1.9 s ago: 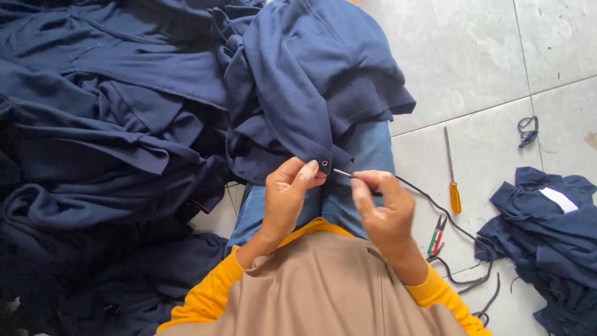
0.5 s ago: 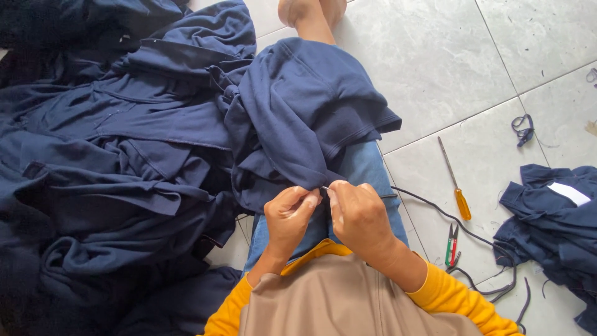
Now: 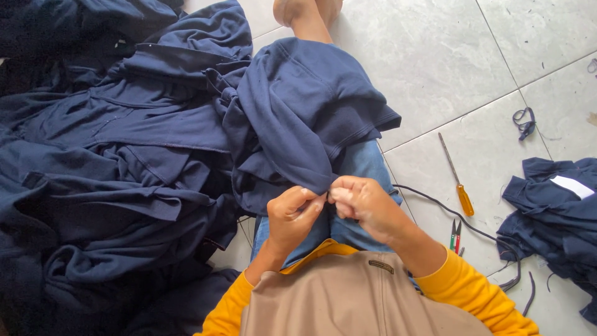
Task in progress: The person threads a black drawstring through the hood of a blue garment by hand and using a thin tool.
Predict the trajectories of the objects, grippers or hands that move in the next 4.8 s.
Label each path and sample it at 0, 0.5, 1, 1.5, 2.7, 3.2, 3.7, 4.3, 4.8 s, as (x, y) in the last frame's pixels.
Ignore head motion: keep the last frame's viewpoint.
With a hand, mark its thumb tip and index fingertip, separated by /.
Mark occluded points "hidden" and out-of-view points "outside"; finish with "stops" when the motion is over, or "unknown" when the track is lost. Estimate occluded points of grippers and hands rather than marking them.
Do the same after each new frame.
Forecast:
navy blue hoodie: (303, 117) (306, 108) (318, 116) (315, 109) (315, 128) (325, 197) (321, 200) (315, 172) (315, 138)
black drawstring: (443, 206) (447, 209) (465, 216) (449, 201) (421, 162) (423, 198) (419, 199) (432, 199) (447, 180)
left hand: (320, 196)/(320, 204) (301, 182)/(320, 171) (324, 191)/(325, 186) (320, 192)/(318, 189) (339, 250)/(349, 251) (354, 327)/(360, 333) (341, 329)/(347, 330) (342, 300)/(347, 297) (339, 220)/(346, 215)
right hand: (333, 192)/(328, 199) (329, 185)/(324, 191) (343, 190)/(339, 192) (333, 190)/(330, 196) (377, 258)/(364, 268) outside outside (369, 308)/(362, 303) (362, 224)/(363, 222)

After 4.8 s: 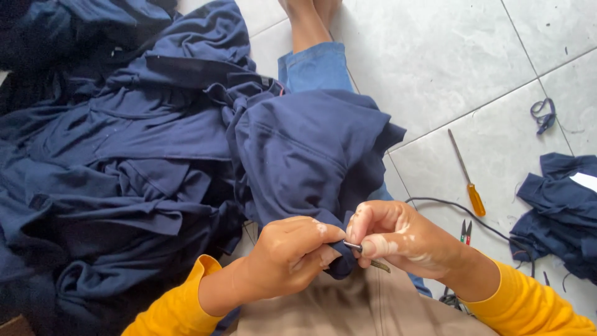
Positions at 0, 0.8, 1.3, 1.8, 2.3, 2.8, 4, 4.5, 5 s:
navy blue hoodie: (308, 159) (304, 139) (306, 139) (309, 154) (308, 148) (311, 147) hidden (266, 201) (261, 185)
black drawstring: (451, 203) (439, 177) (440, 178) (439, 189) (452, 193) (473, 208) hidden (377, 228) (367, 209)
left hand: (334, 247)/(342, 240) (331, 217)/(339, 209) (333, 221)/(335, 212) (327, 244)/(331, 240) (340, 233)/(349, 222) (344, 224)/(353, 213) unknown
right hand: (359, 248)/(361, 245) (355, 215)/(353, 218) (355, 219)/(353, 222) (350, 245)/(345, 247) (363, 229)/(356, 220) (366, 214)/(359, 211) (462, 311)/(420, 286) (391, 187)/(402, 167) (379, 164)/(381, 153)

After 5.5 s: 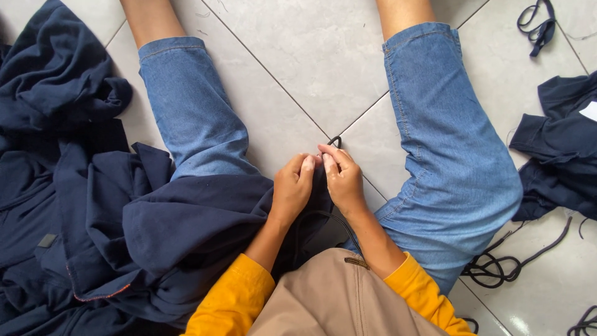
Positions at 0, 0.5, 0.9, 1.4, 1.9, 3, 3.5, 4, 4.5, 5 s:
navy blue hoodie: (182, 233) (179, 232) (181, 234) (179, 231) (179, 228) (179, 226) (180, 224) (181, 225) (183, 225) (189, 218)
black drawstring: (322, 213) (323, 212) (322, 212) (324, 212) (325, 211) (328, 210) (332, 209) stops
left hand: (312, 161)/(317, 159) (317, 174)/(312, 153) (317, 164)/(320, 149) (320, 161)/(326, 152) (325, 149)/(330, 142) (325, 143)/(329, 140) (325, 144)/(328, 141) stops
right hand: (324, 157)/(320, 148) (324, 174)/(319, 155) (328, 168)/(328, 157) (331, 163)/(329, 158) (335, 153)/(335, 144) (336, 146)/(333, 139) stops

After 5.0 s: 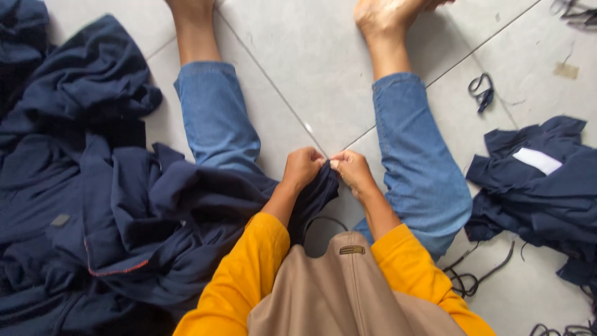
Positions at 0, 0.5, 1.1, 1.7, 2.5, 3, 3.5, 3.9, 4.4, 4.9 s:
navy blue hoodie: (191, 215) (185, 211) (188, 212) (193, 203) (192, 202) (189, 206) (188, 199) (197, 239) (187, 267) (187, 258)
black drawstring: (326, 218) (326, 217) (327, 219) (326, 217) (327, 218) (327, 219) (323, 219) (350, 250) (347, 279) (339, 286)
left hand: (322, 159)/(321, 157) (323, 158)/(325, 158) (323, 158)/(325, 159) (321, 159)/(320, 159) (324, 157)/(321, 158) (323, 155)/(322, 157) (322, 156)/(316, 154) (340, 230)/(337, 184) (327, 271)/(330, 257) (334, 271)/(330, 265)
right hand: (330, 164)/(329, 158) (331, 161)/(330, 156) (332, 162)/(332, 157) (333, 164)/(334, 160) (333, 162)/(335, 160) (334, 161)/(336, 159) (335, 159)/(335, 158) (359, 213)/(357, 194) (352, 270)/(357, 275) (352, 259)/(345, 254)

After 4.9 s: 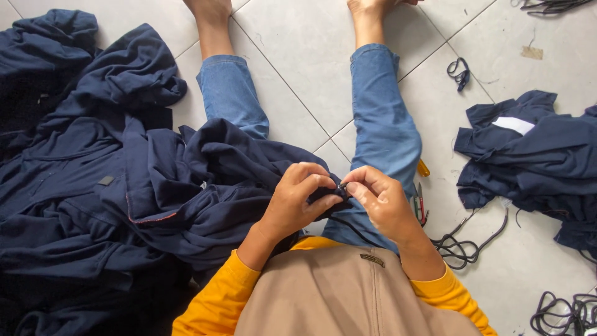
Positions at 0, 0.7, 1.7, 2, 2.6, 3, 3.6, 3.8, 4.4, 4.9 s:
navy blue hoodie: (219, 182) (197, 207) (155, 331) (157, 296) (46, 259) (212, 187) (217, 164) (218, 161) (240, 186) (207, 183)
black drawstring: (343, 221) (326, 235) (251, 146) (271, 144) (258, 23) (378, 45) (344, 76) stops
left hand: (336, 192)/(333, 184) (298, 209)/(300, 201) (134, 238)/(112, 228) (256, 239)/(211, 220) outside (310, 249)/(312, 232) (286, 186)/(284, 178) (278, 168)/(272, 160) (212, 190)/(216, 180) (297, 199)/(294, 191)
right hand: (351, 184)/(345, 181) (310, 222)/(312, 206) (172, 252)/(178, 246) (208, 241)/(214, 242) (510, 37)/(484, 51) (434, 56)/(430, 45) (321, 170)/(319, 152) (315, 152)/(310, 147) (329, 158)/(321, 159) (313, 198)/(306, 189)

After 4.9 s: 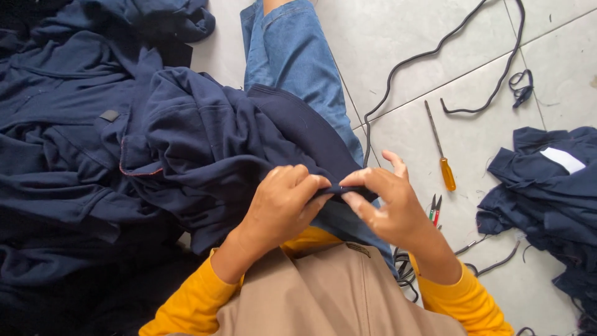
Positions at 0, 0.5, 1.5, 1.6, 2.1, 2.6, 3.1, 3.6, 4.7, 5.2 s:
navy blue hoodie: (229, 149) (221, 155) (231, 160) (229, 158) (226, 159) (218, 162) (199, 166) (197, 176) (203, 181) (197, 183)
black drawstring: (396, 68) (396, 68) (396, 68) (385, 97) (384, 108) (381, 117) (398, 109) (399, 109) (399, 111) (391, 116)
left hand: (327, 192)/(327, 183) (319, 209)/(319, 197) (311, 229)/(314, 225) (303, 230)/(310, 223) (302, 245)/(306, 241) (292, 260)/(297, 261) (287, 218)/(287, 223) (281, 250)/(284, 237) (277, 280)/(284, 276) (259, 285)/(265, 282)
right hand: (345, 195)/(341, 184) (338, 202)/(336, 197) (345, 230)/(347, 238) (339, 238)/(342, 245) (328, 244)/(328, 253) (319, 254)/(305, 245) (367, 221)/(374, 211) (317, 236)/(308, 235) (320, 268)/(295, 262) (293, 274)/(283, 285)

